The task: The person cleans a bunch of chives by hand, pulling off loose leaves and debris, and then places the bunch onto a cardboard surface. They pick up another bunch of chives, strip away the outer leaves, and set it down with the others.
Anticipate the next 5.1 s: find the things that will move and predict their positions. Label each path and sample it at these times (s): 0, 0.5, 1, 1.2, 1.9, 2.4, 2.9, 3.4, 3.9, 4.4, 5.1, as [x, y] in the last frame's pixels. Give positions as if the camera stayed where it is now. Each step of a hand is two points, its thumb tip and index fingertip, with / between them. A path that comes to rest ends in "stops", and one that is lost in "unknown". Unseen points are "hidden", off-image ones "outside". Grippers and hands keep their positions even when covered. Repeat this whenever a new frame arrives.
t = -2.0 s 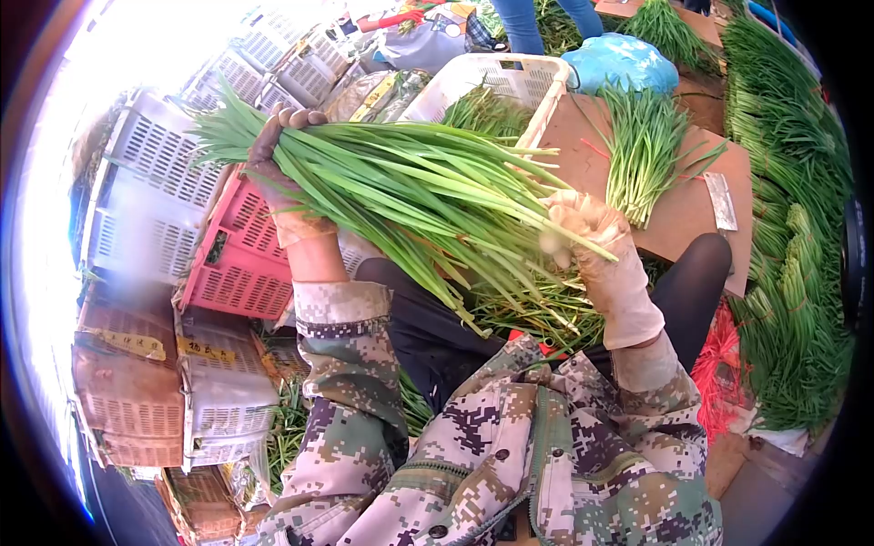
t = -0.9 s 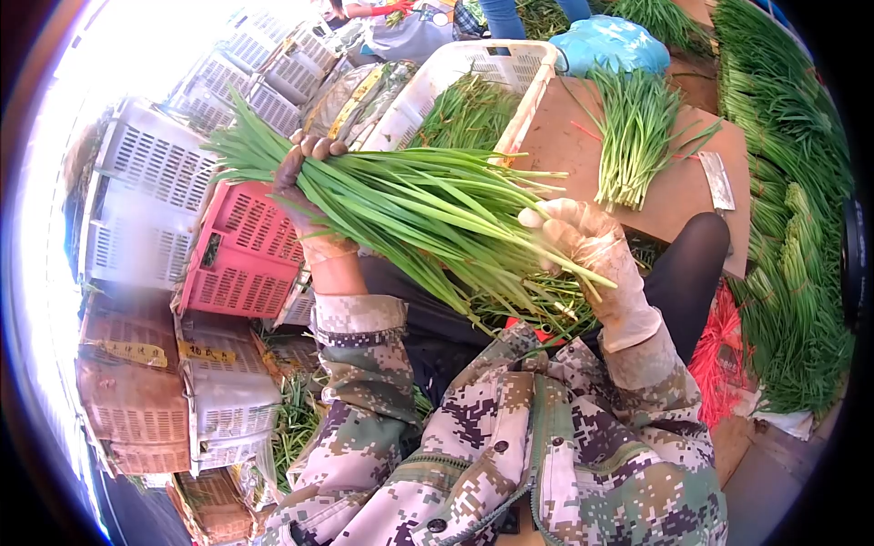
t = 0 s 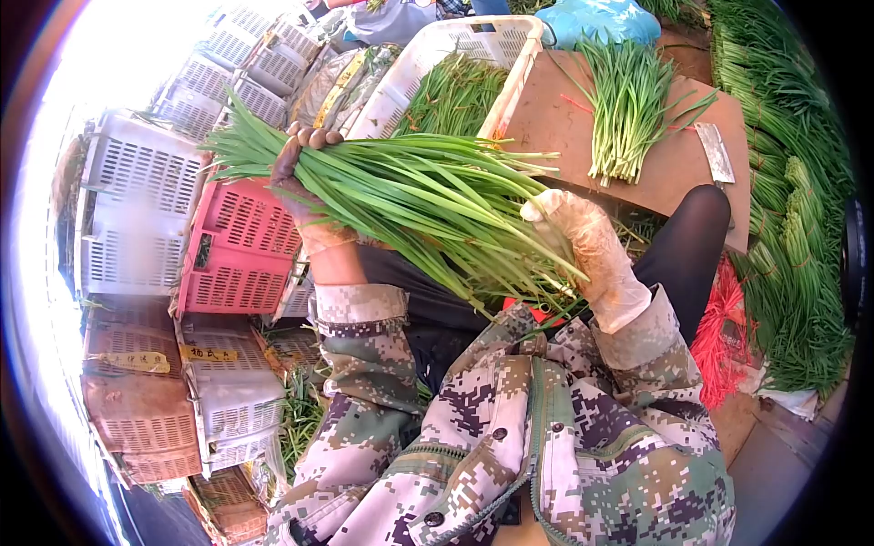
bunch of green chives: [396, 191] [389, 189] [385, 165] [375, 166] [368, 173] [363, 176] [362, 174] [371, 172] [376, 173] [370, 179] [374, 187]
left hand: [293, 135]/[296, 122] [276, 132]/[281, 127] [292, 97]/[302, 100] [274, 100]/[284, 100] [237, 133]/[244, 128] [238, 141]/[245, 138] [228, 147]/[234, 146] [239, 142]/[244, 141] [246, 132]/[254, 131] [260, 152]/[261, 139] [302, 165]/[301, 158]
right hand: [556, 191]/[534, 198] [543, 219]/[538, 246] [496, 208]/[503, 176] [536, 221]/[537, 222] [526, 181]/[505, 171] [548, 197]/[546, 207] [516, 186]/[523, 162] [566, 160]/[560, 165] [519, 143]/[502, 140] [613, 138]/[598, 141] [573, 169]/[561, 153]

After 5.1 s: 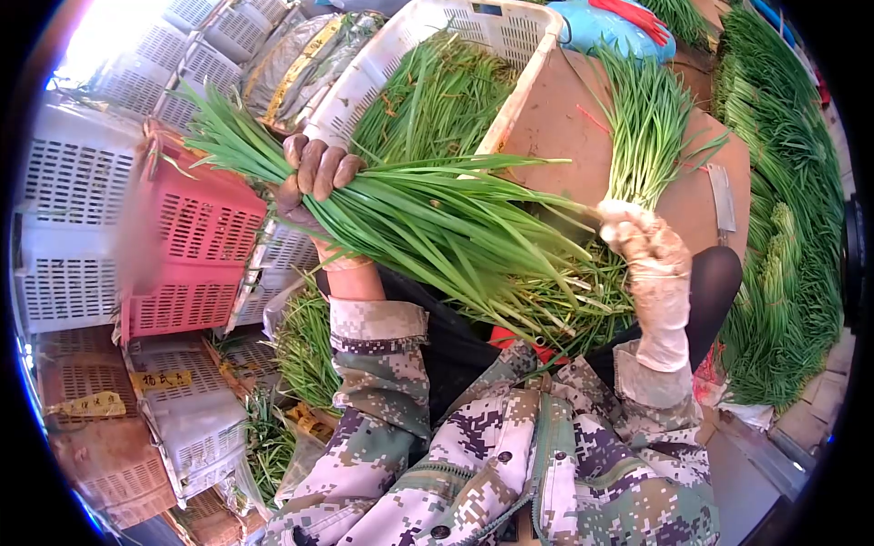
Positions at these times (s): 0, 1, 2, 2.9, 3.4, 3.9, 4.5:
bunch of green chives: [396, 212] [391, 219] [373, 222] [327, 230] [324, 225] [327, 224] [338, 224]
left hand: [300, 174]/[296, 162] [299, 191]/[290, 183] [292, 200]/[288, 184] [270, 219]/[272, 198] [281, 209]/[284, 185] [291, 205]/[293, 177] [284, 206]/[289, 176]
right hand: [620, 224]/[612, 204] [601, 221]/[600, 213] [579, 210]/[570, 206] [450, 229]/[425, 226] [445, 226]/[416, 208] [436, 234]/[411, 210] [509, 199]/[508, 191]

